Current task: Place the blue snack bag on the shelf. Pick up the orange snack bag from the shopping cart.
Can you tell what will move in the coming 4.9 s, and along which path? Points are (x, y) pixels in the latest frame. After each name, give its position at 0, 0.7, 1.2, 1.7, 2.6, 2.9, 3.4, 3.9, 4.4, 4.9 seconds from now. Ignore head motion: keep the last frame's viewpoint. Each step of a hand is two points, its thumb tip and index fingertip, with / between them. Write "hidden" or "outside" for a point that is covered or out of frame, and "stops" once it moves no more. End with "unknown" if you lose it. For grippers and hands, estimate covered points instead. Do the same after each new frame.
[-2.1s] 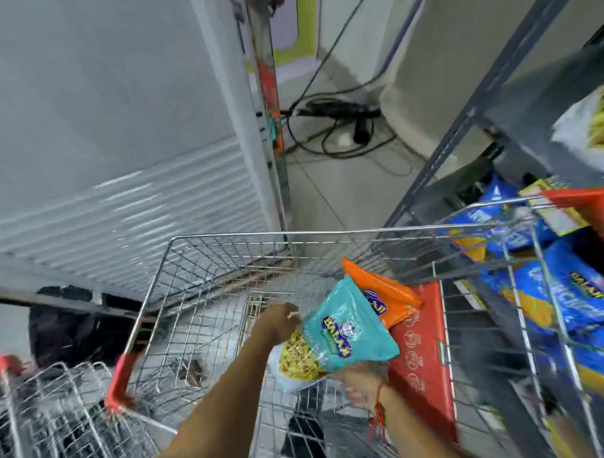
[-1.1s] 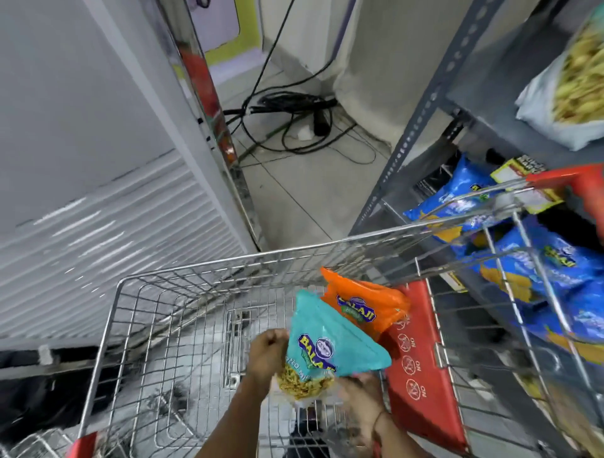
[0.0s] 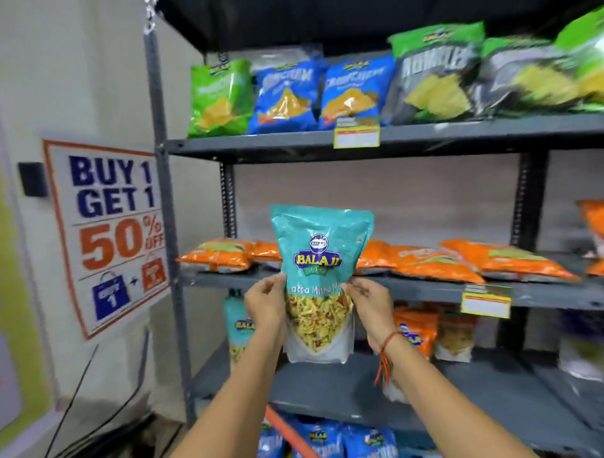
teal-blue Balaji snack bag: (320, 283) (348, 280) (337, 365) (327, 360) stops
orange Balaji snack bag: outside outside outside outside outside outside outside outside outside (236, 432)
left hand: (285, 275)/(289, 280) (310, 265)/(314, 267) (305, 347)/(310, 352) (300, 345)/(304, 344) (292, 331)/(293, 333) (236, 363)/(237, 369) outside outside outside outside
right hand: (342, 287)/(338, 287) (375, 279)/(370, 279) (355, 357)/(366, 367) (348, 345)/(354, 353) (335, 331)/(337, 331) (259, 353)/(258, 353) outside outside outside (263, 435)/(257, 447)

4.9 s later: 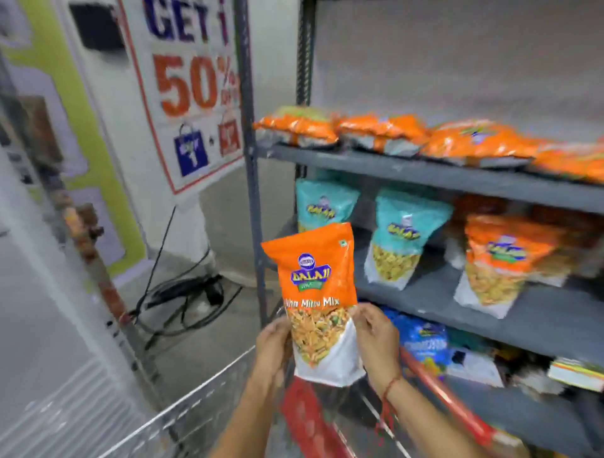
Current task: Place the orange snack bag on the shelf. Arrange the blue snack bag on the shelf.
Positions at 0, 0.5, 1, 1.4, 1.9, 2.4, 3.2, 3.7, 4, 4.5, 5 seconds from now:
orange Balaji snack bag: (318, 302) (547, 143) outside outside outside (603, 296) (600, 300) (595, 300) stops
left hand: (297, 327)/(303, 325) (489, 140)/(494, 154) outside (591, 188)/(598, 197) (573, 304)/(582, 310) (566, 288)/(570, 295) outside/(571, 306) (603, 330)/(567, 308) outside/(560, 300) (541, 289)/(516, 263) (402, 257)/(363, 239)
right hand: (351, 311)/(346, 320) outside/(601, 165) outside outside outside outside outside outside outside (584, 290)/outside (418, 279)/(434, 263)

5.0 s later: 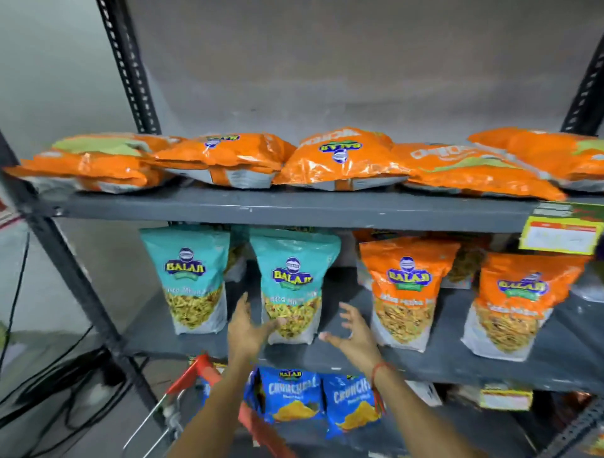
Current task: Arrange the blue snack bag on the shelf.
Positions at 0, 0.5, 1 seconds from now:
left hand: (292, 316)/(247, 295) (289, 339)/(273, 318) (286, 342)/(271, 317)
right hand: (319, 337)/(338, 306) (293, 346)/(305, 311) (290, 345)/(306, 314)

